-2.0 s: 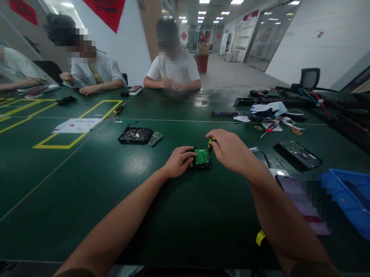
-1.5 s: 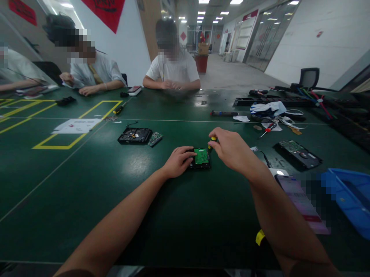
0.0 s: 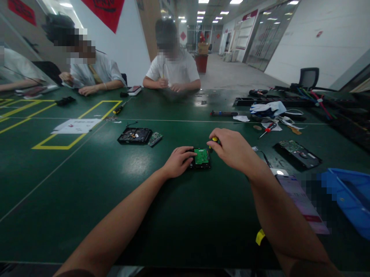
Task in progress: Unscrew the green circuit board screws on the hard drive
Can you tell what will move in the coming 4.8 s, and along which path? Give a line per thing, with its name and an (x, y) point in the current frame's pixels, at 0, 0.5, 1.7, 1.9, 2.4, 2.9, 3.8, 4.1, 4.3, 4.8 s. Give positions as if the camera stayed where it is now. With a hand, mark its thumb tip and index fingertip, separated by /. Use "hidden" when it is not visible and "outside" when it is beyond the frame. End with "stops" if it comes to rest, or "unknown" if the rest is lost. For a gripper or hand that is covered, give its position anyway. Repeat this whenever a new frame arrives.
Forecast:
left hand: (191, 159)/(197, 154) (191, 159)/(197, 154) (197, 172)/(198, 154) stops

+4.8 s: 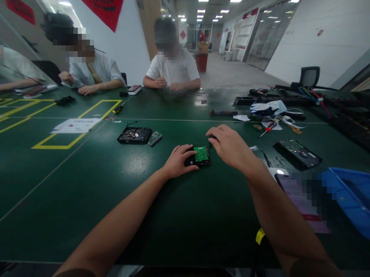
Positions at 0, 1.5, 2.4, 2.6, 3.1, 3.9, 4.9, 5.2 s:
yellow and black screwdriver: (210, 139) (214, 139) (215, 138) (220, 130) hidden hidden hidden (232, 158)
left hand: (197, 169)/(198, 152) (197, 169)/(197, 152) (197, 169)/(197, 152) (197, 169)/(198, 152) (197, 169)/(198, 152) (193, 174)/(197, 146) (202, 169)/(196, 147) (206, 169)/(196, 148)
right hand: (213, 138)/(207, 137) (212, 139)/(210, 137) (214, 139)/(211, 134) (217, 133)/(216, 126) unknown

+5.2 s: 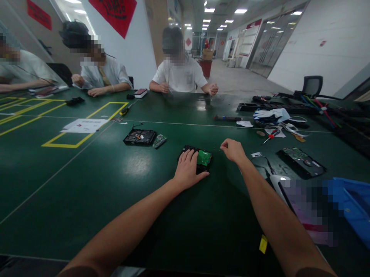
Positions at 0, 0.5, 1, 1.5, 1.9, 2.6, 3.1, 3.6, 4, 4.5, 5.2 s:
yellow and black screwdriver: (235, 164) (235, 166) (235, 166) (233, 163) (227, 169) (231, 170) (231, 171) hidden hidden hidden hidden
left hand: (209, 174)/(199, 152) (206, 172)/(199, 151) (205, 176)/(198, 151) (202, 173)/(198, 152) (202, 179)/(202, 154) (203, 176)/(202, 155) (204, 178)/(204, 156) (204, 177)/(204, 158) stops
right hand: (222, 147)/(222, 147) (220, 147)/(221, 149) (217, 147)/(219, 149) (216, 144)/(217, 146) (205, 155)/(206, 157) (210, 153)/(209, 154) (207, 155)/(207, 156) (204, 158)/(204, 159) stops

